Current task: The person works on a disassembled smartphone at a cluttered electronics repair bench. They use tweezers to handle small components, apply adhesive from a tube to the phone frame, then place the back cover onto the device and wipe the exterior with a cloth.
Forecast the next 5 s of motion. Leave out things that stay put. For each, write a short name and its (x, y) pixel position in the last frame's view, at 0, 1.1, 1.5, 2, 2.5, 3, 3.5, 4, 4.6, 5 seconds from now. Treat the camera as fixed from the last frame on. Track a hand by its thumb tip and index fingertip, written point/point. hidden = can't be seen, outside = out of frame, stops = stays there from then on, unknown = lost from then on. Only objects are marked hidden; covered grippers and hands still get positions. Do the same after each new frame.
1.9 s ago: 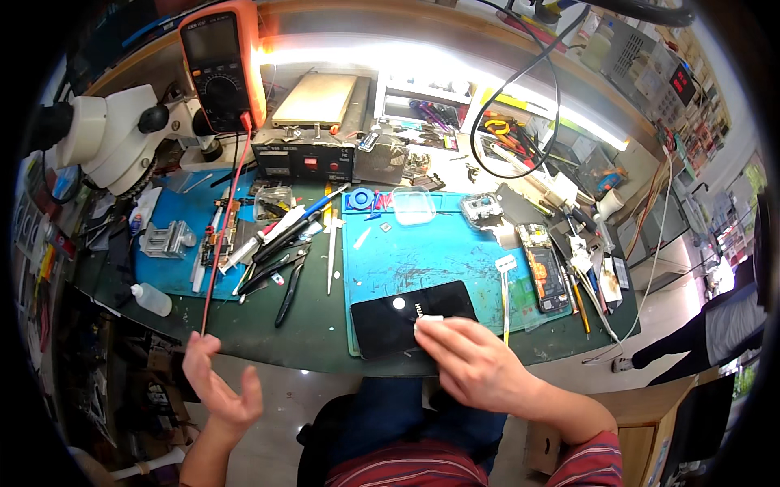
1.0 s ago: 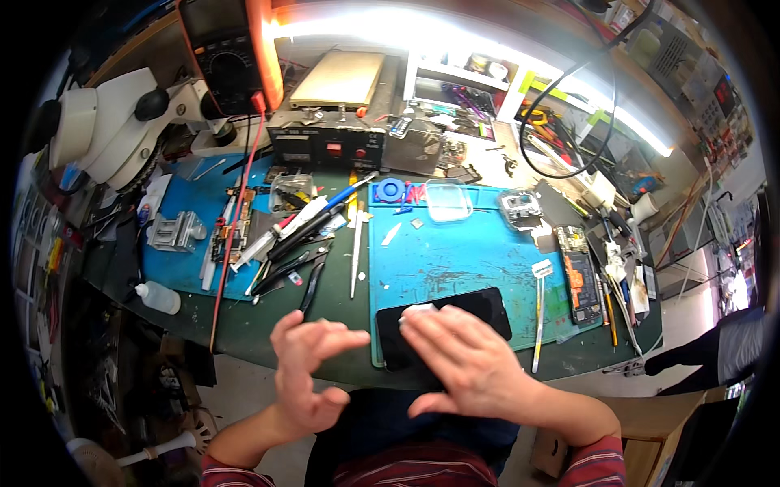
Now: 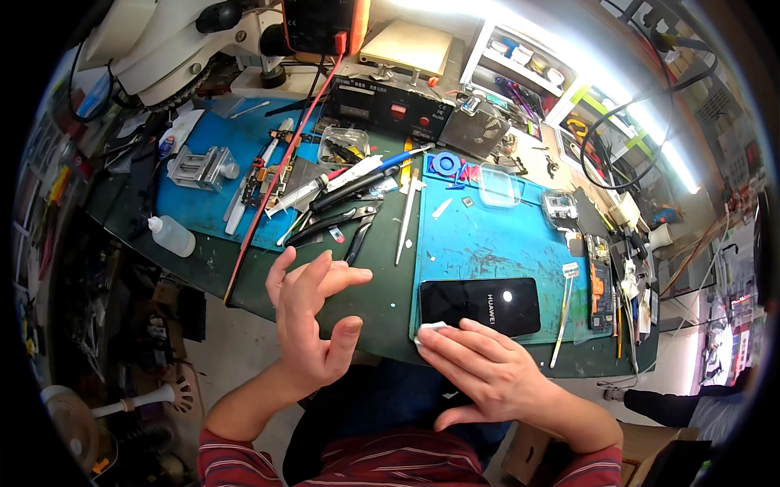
white cleaning cloth: (430, 331) (450, 306) (477, 300) (526, 277) (534, 288) (488, 306) (514, 321) (490, 309) (518, 313) (500, 287)
left hand: (368, 319)/(333, 251) (370, 313)/(340, 251) (372, 317)/(343, 256) (371, 318)/(341, 257) (376, 322)/(347, 261) (374, 322)/(344, 264) (375, 319)/(347, 260) stops
right hand: (437, 423)/(432, 343) (431, 410)/(450, 323) (456, 392)/(481, 309) (495, 358)/(526, 288) (494, 372)/(528, 296) (461, 395)/(487, 310) (486, 394)/(516, 326) (467, 375)/(486, 322) (538, 310)/(535, 292) (466, 372)/(491, 298)

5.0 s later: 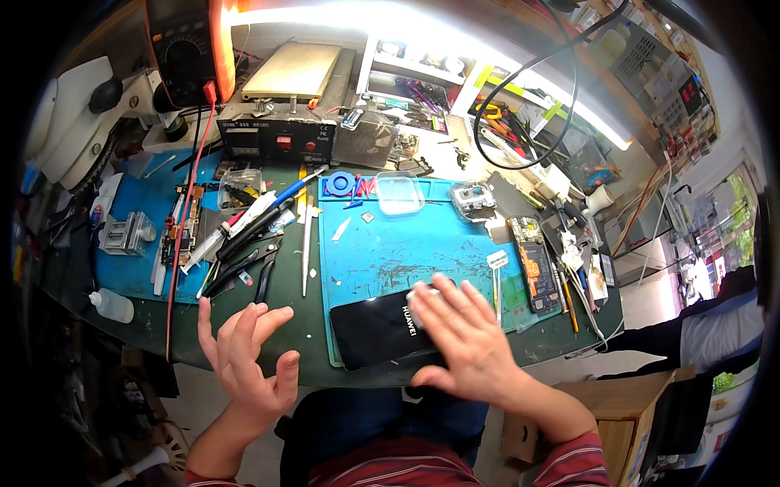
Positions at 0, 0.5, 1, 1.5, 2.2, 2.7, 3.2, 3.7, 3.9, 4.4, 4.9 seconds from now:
white cleaning cloth: (420, 295) (395, 342) (345, 320) (394, 306) (341, 331) (470, 324) (497, 331) (367, 435) (340, 437) (356, 424) (327, 414)
left hand: (297, 350)/(258, 305) (296, 351)/(254, 305) (303, 350)/(256, 305) (303, 350)/(256, 302) (303, 346)/(257, 301) (299, 344)/(254, 298) (116, 323)/(76, 313) (349, 430)/(338, 379) (331, 423)/(321, 378) (333, 430)/(335, 410) (134, 333)/(112, 314)
right hand: (407, 384)/(414, 308) (404, 417)/(400, 331) (354, 412)/(345, 315) (383, 393)/(387, 302) (351, 423)/(344, 332) (473, 344)/(471, 322) (513, 330)/(509, 306) (375, 416)/(359, 396) (360, 409)/(335, 419) (358, 433)/(345, 430) (322, 422)/(313, 415)

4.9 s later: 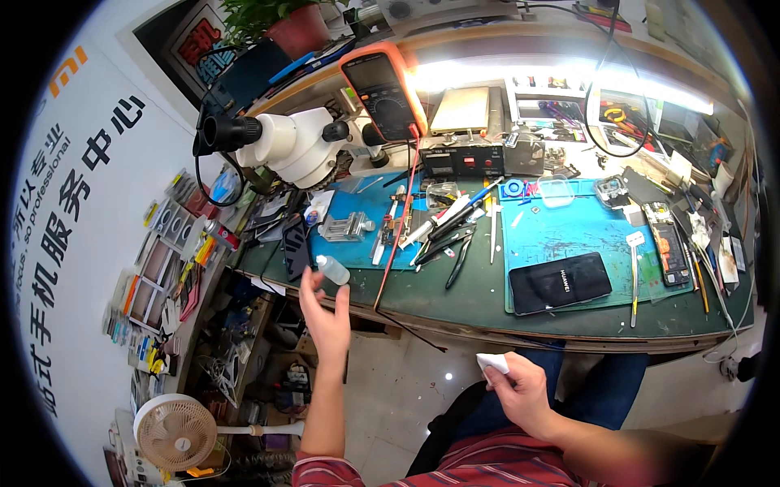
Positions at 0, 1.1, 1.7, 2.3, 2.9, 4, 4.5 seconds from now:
white cleaning cloth: (492, 364) (469, 369) (478, 371) (544, 310) (558, 278) (559, 277) (601, 270)
small translucent squeeze bottle: (334, 270) (422, 365) (417, 358) (346, 275) stops
left hand: (347, 290)/(330, 275) (404, 375)/(421, 356) (396, 366)/(408, 340) (349, 290)/(323, 266) (331, 292)/(311, 269) (325, 295)/(308, 274) (317, 296)/(303, 275)
right hand: (486, 370)/(481, 364) (474, 368)/(466, 380) (486, 376)/(474, 380) (534, 357)/(568, 320) (538, 340)/(573, 296) (559, 338)/(578, 287) (598, 330)/(615, 285)

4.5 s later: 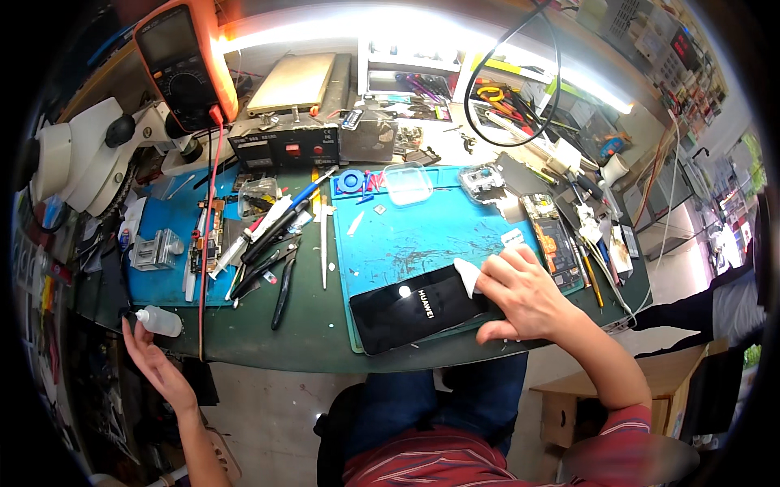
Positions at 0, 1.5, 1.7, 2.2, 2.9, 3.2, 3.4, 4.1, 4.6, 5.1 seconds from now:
white cleaning cloth: (468, 276) (459, 320) (396, 348) (460, 303) (408, 303) (469, 278) (476, 263) (496, 292) (301, 414) (483, 291)
left hand: (144, 350)/(125, 323) (144, 392)/(113, 366) (153, 391)/(115, 363) (163, 390)/(123, 366) (175, 385)/(129, 363) (182, 385)/(134, 363) (180, 386)/(132, 366) (224, 404)/(188, 372) (205, 419)/(172, 395) (292, 421)/(318, 416)
right hand: (474, 347)/(487, 290) (417, 387)/(457, 342) (384, 402)/(424, 358) (416, 366)/(460, 330) (396, 367)/(429, 308) (449, 336)/(480, 284) (452, 320)/(484, 276) (464, 356)/(503, 309) (321, 460)/(335, 415) (490, 307)/(494, 304)

